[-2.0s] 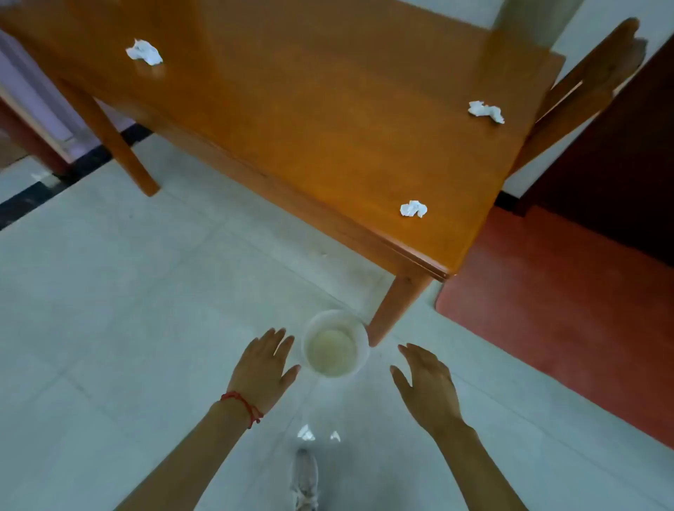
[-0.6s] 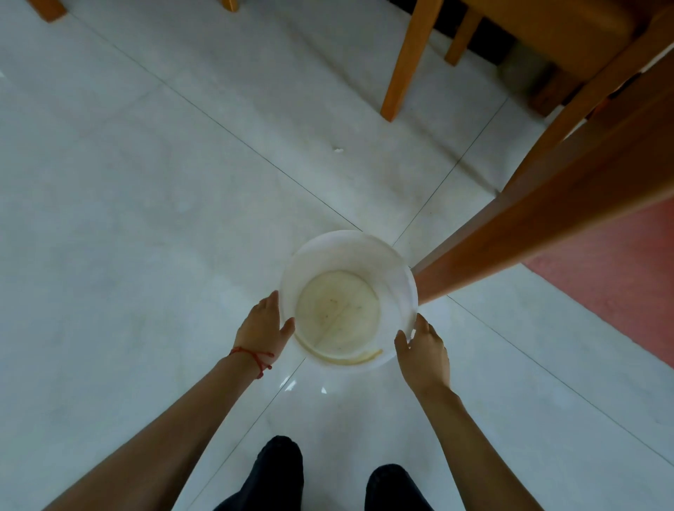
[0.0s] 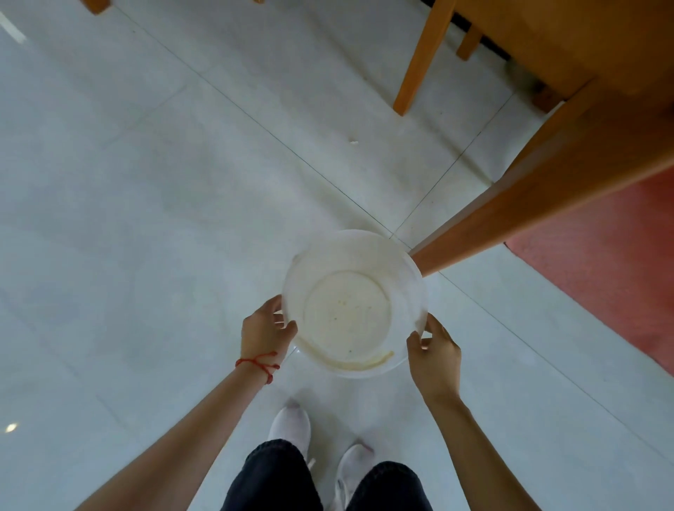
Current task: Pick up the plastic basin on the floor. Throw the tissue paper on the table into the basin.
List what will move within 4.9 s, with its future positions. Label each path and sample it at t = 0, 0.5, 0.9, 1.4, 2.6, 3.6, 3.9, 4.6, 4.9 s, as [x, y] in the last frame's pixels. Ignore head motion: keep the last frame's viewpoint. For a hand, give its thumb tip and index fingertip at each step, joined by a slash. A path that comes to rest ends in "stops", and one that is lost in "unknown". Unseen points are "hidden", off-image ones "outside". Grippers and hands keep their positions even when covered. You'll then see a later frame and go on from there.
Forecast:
translucent plastic basin: [354, 303] [357, 305] [357, 370] hidden hidden hidden hidden hidden hidden
left hand: [294, 320]/[296, 305] [219, 328]/[217, 290] outside unknown
right hand: [415, 336]/[414, 313] [489, 363]/[486, 310] outside unknown

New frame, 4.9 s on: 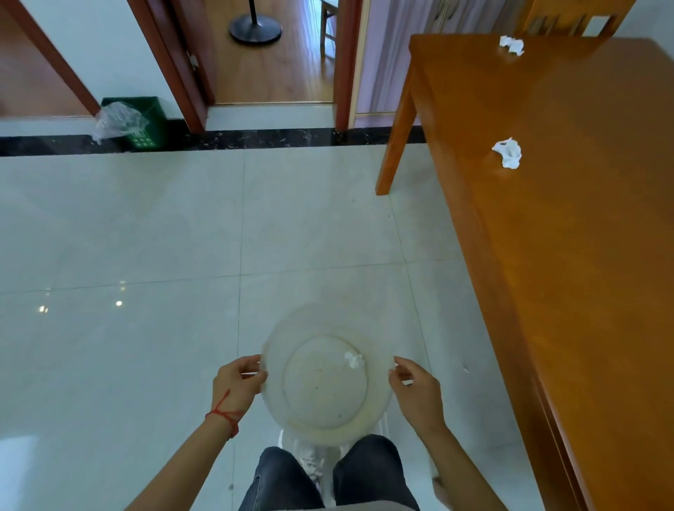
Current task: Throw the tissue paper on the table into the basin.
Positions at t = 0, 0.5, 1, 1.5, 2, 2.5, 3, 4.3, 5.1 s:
translucent plastic basin: [327, 374] [328, 256] [320, 179] [328, 148] [380, 163] [404, 170] [403, 170] [402, 166] [372, 155]
small crumpled white tissue: [354, 360] [350, 240] [338, 166] [347, 141] [398, 163] [424, 171] [423, 168] hidden [391, 150]
large crumpled white tissue: [509, 153] [509, 153] [509, 153] [509, 153] [509, 153] [509, 153] [509, 153] [441, 145] [375, 164]
left hand: [266, 369]/[267, 357] [276, 256]/[275, 249] [275, 171]/[276, 167] [296, 126]/[301, 125] [357, 138]/[368, 130] [388, 140]/[394, 141] [388, 137]/[395, 140] [390, 135]/[393, 140] [344, 131]/[346, 132]
right hand: [390, 372]/[393, 358] [382, 247]/[382, 241] [368, 183]/[369, 180] [366, 168]/[372, 167] [408, 197]/[413, 197] [429, 201]/[434, 204] [451, 177]/[461, 185] [437, 148]/[444, 147] [407, 174]/[416, 178]

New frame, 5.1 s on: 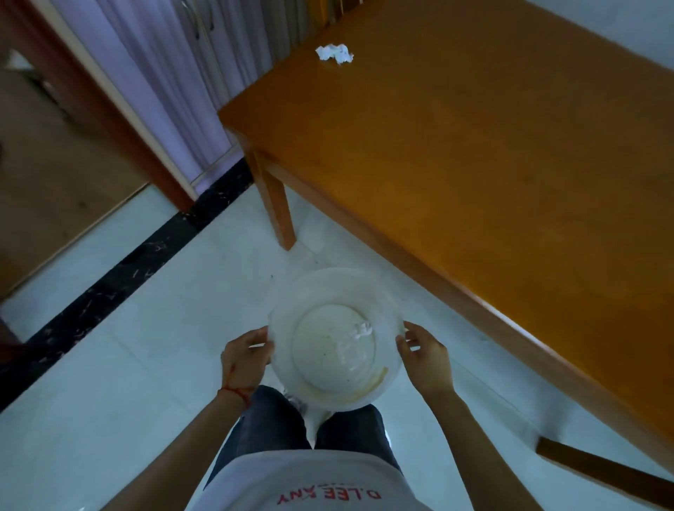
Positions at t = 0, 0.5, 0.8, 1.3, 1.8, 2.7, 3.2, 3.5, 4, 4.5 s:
translucent plastic basin: [336, 339] [215, 351] [135, 351] [95, 275] [63, 184] [104, 106] [174, 59] [205, 40] [240, 31] [251, 36]
small crumpled white tissue: [363, 330] [241, 329] [156, 326] [112, 253] [80, 166] [126, 108] [194, 61] [223, 47] [252, 40] [258, 46]
large crumpled white tissue: [353, 351] [233, 356] [150, 352] [109, 276] [73, 185] [106, 115] [174, 62] [204, 49] [235, 37] [243, 41]
left hand: [274, 337]/[273, 328] [149, 382]/[149, 366] [67, 391]/[65, 378] [31, 311]/[31, 301] [1, 207]/outside [59, 86]/[78, 90] [139, 41]/[146, 41] [177, 21]/[186, 19] [230, 10]/[240, 12] [248, 15]/[258, 19]
right hand: [398, 335]/[403, 322] [274, 325]/[275, 312] [192, 312]/[195, 300] [144, 238]/[150, 232] [115, 160]/[121, 155] [145, 117]/[158, 119] [208, 70]/[220, 71] [234, 55]/[244, 57] [250, 47]/[260, 50] [252, 49]/[260, 52]

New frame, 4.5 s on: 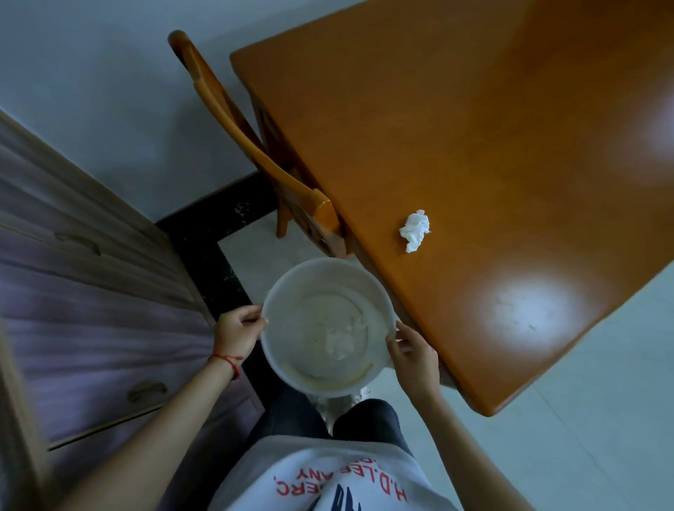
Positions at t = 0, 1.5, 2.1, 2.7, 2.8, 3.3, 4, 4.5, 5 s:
translucent plastic basin: [329, 328] [332, 328] [317, 335] [299, 353] [306, 363] [350, 437] outside outside outside
small crumpled white tissue: [358, 322] [360, 318] [345, 323] [328, 336] [333, 339] [377, 404] [458, 505] outside outside
large crumpled white tissue: [339, 342] [345, 341] [329, 349] [316, 364] [322, 369] [373, 436] outside outside outside
crumpled white tissue: [415, 230] [396, 261] [304, 344] [285, 359] [290, 367] [338, 441] outside outside outside
left hand: [265, 321]/[267, 306] [270, 322]/[270, 306] [251, 341]/[250, 324] [234, 374]/[228, 359] [239, 390]/[232, 375] [286, 483]/[274, 467] outside/[334, 505] outside/[458, 491] outside
right hand: [389, 334]/[385, 323] [392, 261]/[395, 247] [371, 300]/[381, 274] [358, 323]/[350, 306] [363, 330]/[352, 314] [401, 387]/[391, 367] [493, 505]/[486, 477] outside outside

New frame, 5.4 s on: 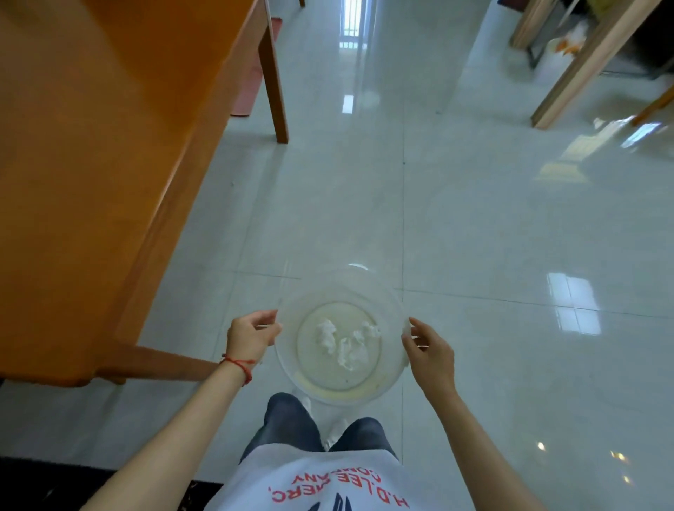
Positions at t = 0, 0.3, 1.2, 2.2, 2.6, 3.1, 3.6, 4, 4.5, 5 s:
translucent plastic basin: [341, 336] [357, 272] [383, 88] outside outside outside outside outside outside outside
small crumpled white tissue: [371, 331] [383, 269] [402, 87] outside outside outside outside outside outside outside
large crumpled white tissue: [353, 351] [365, 287] [390, 95] outside outside outside outside outside outside outside
crumpled white tissue: [327, 336] [343, 273] [374, 89] outside outside outside outside outside outside outside
left hand: [279, 325]/[272, 312] [302, 261]/[296, 251] [342, 84]/[340, 82] outside outside outside outside outside outside outside
right hand: [404, 331]/[405, 318] [413, 265]/[413, 257] [425, 76]/[423, 76] outside outside outside outside outside outside outside

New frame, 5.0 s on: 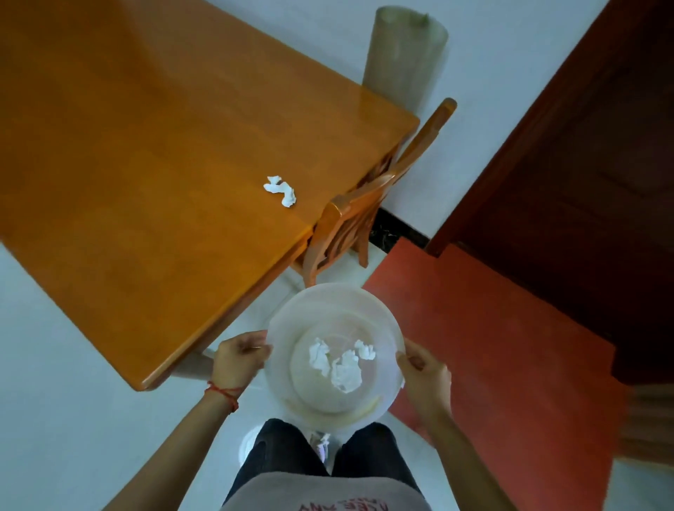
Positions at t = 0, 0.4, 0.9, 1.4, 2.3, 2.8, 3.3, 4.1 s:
translucent plastic basin: [334, 356] [327, 325] [326, 307] [320, 303] [310, 317] [302, 327] stops
small crumpled white tissue: [364, 350] [353, 311] [345, 288] [336, 283] [321, 293] [308, 301] [307, 300] hidden
large crumpled white tissue: [345, 372] [342, 334] [341, 310] [334, 305] [320, 316] [308, 323] [307, 322] [313, 322]
crumpled white tissue: [319, 356] [314, 329] [315, 314] [309, 310] [294, 323] [283, 330] [282, 330] [287, 330]
long twisted white tissue: [281, 191] [281, 191] [281, 191] [281, 191] [281, 191] [273, 176] [270, 189] [279, 282]
left hand: [272, 343]/[272, 335] [263, 332]/[263, 326] [271, 328]/[265, 323] [268, 326]/[263, 323] [257, 343]/[252, 338] [247, 357]/[240, 349] [244, 357]/[238, 351] [251, 355]/[245, 349]
right hand: [402, 358]/[390, 343] [381, 305]/[371, 295] [369, 275]/[361, 265] [362, 271]/[354, 260] [277, 226]/[277, 210] [271, 191]/[274, 175] [269, 192]/[269, 180] [281, 283]/[274, 272]

